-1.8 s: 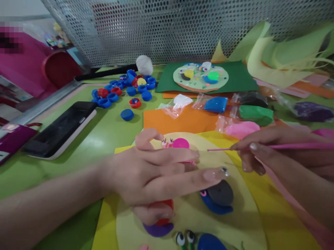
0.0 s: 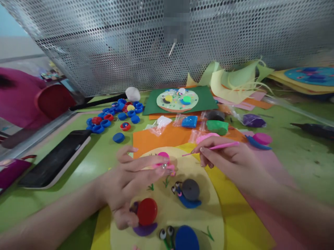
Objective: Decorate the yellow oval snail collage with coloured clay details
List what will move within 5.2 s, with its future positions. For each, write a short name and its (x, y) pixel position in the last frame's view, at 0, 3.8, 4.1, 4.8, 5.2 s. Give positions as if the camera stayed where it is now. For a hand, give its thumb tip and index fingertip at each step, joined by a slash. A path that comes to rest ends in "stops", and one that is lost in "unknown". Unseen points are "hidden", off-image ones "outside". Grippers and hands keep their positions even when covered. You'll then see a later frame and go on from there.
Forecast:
pink clay sculpting tool: (213, 149) (198, 163) stops
left hand: (143, 231)/(165, 168) outside/(267, 190) outside/(275, 185) (139, 150)/(147, 136) (136, 175)/(159, 160)

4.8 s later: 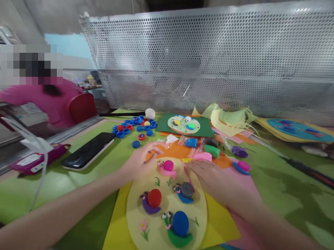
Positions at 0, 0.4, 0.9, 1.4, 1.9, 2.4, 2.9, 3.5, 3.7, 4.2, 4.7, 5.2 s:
bag of pink clay: (202, 157) (202, 157) (202, 157) (202, 157) (203, 157) (201, 157) (203, 155) (197, 163) (196, 162) (196, 162) (202, 157) (202, 159)
left hand: (156, 154)/(163, 145) (152, 169)/(170, 160) (156, 199)/(173, 160) (154, 188)/(171, 154) (159, 165)/(166, 152) (159, 160)/(165, 156) (149, 146)/(153, 132) (138, 218)/(157, 155) (127, 230)/(156, 161) (108, 242)/(155, 168) (115, 232)/(152, 164) (117, 226)/(150, 163)
right hand: (199, 174)/(185, 168) (201, 176)/(185, 170) (209, 175)/(191, 168) (207, 168)/(193, 162) (210, 158)/(207, 150) (206, 160)/(202, 154) (206, 157)/(204, 145) (199, 164)/(198, 152) (197, 164)/(197, 153) (196, 164)/(197, 152) (203, 160)/(202, 148) (203, 160)/(203, 150)

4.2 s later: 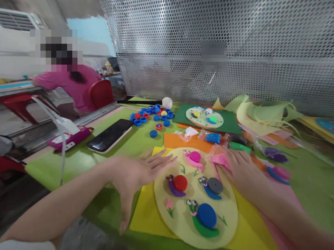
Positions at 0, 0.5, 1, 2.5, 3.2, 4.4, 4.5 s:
bag of pink clay: (220, 160) (228, 155) (227, 157) (242, 153) (227, 152) (229, 154) (229, 154)
left hand: (132, 228)/(175, 161) (137, 219)/(171, 156) (139, 213)/(169, 155) (188, 146)/(192, 139) (183, 143)/(189, 138) (179, 142)/(184, 144) (179, 142)/(184, 144)
right hand: (220, 163)/(222, 149) (229, 159)/(229, 146) (229, 159)/(228, 148) (241, 151)/(245, 140) (231, 164)/(226, 164) (239, 138)/(243, 134) (239, 138)/(242, 134)

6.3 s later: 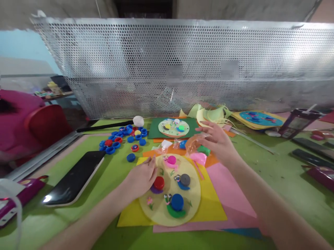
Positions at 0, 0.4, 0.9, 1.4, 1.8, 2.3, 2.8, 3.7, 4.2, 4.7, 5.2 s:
bag of brown clay: (193, 144) (183, 182) (182, 181) (185, 181) (171, 164) (170, 165) (169, 166) (170, 166) (168, 165) (166, 176) (168, 183)
left hand: (155, 167)/(156, 159) (156, 167)/(162, 153) (164, 171)/(167, 159) (170, 177)/(171, 179) (164, 171)/(162, 173) (165, 172)/(163, 177) (160, 185)/(161, 188) (158, 183)/(155, 193) (165, 182)/(163, 193) (165, 178)/(159, 200) (160, 177)/(152, 200)
right hand: (198, 137)/(202, 124) (183, 169)/(174, 142) (178, 174)/(173, 141) (180, 167)/(167, 159) (173, 171)/(183, 180) (174, 172)/(177, 184) (177, 182)/(177, 192) (173, 184)/(183, 196) (174, 186)/(181, 193) (168, 181)/(178, 196) (170, 197)/(166, 166)

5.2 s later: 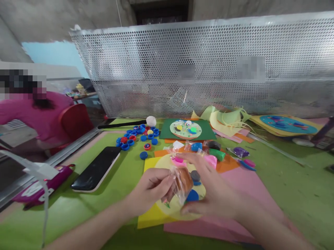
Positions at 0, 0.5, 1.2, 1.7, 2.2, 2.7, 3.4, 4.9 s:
bag of brown clay: (182, 183) (188, 170) (186, 172) (189, 168) (187, 174) (191, 163) (190, 168) (193, 162)
left hand: (175, 176)/(167, 198) (168, 165)/(164, 161) (176, 168)/(147, 138) (178, 170)/(147, 135) (176, 173)/(150, 139) (174, 160)/(155, 138) (180, 173)/(163, 136) (165, 157)/(170, 148)
right hand: (183, 197)/(181, 166) (193, 176)/(184, 162) (193, 176)/(180, 163) (196, 173)/(184, 162) (195, 177)/(181, 165) (200, 166)/(188, 155) (196, 173)/(185, 162) (202, 167)/(190, 155)

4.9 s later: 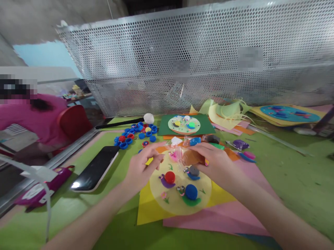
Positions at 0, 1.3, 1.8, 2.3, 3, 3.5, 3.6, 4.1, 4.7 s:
bag of brown clay: (190, 158) (182, 168) (187, 162) (186, 164) (188, 163) (186, 166) (186, 168) (185, 167) (193, 177)
small piece of brown clay: hidden (164, 165) (165, 161) (163, 164) (166, 157) (162, 165) (164, 169) hidden hidden
left hand: (161, 154)/(165, 145) (172, 166)/(149, 135) (176, 169)/(148, 133) (173, 166)/(157, 136) (173, 166)/(173, 160) (173, 163)/(173, 167) (175, 166)/(175, 170) (172, 162)/(175, 169) (176, 172)/(172, 179)
right hand: (199, 162)/(187, 151) (193, 170)/(179, 159) (193, 166)/(183, 158) (194, 167)/(184, 160) (190, 170)/(185, 157) (189, 173)/(181, 159) (189, 174)/(180, 159) (188, 173)/(181, 160) (186, 165)/(193, 171)

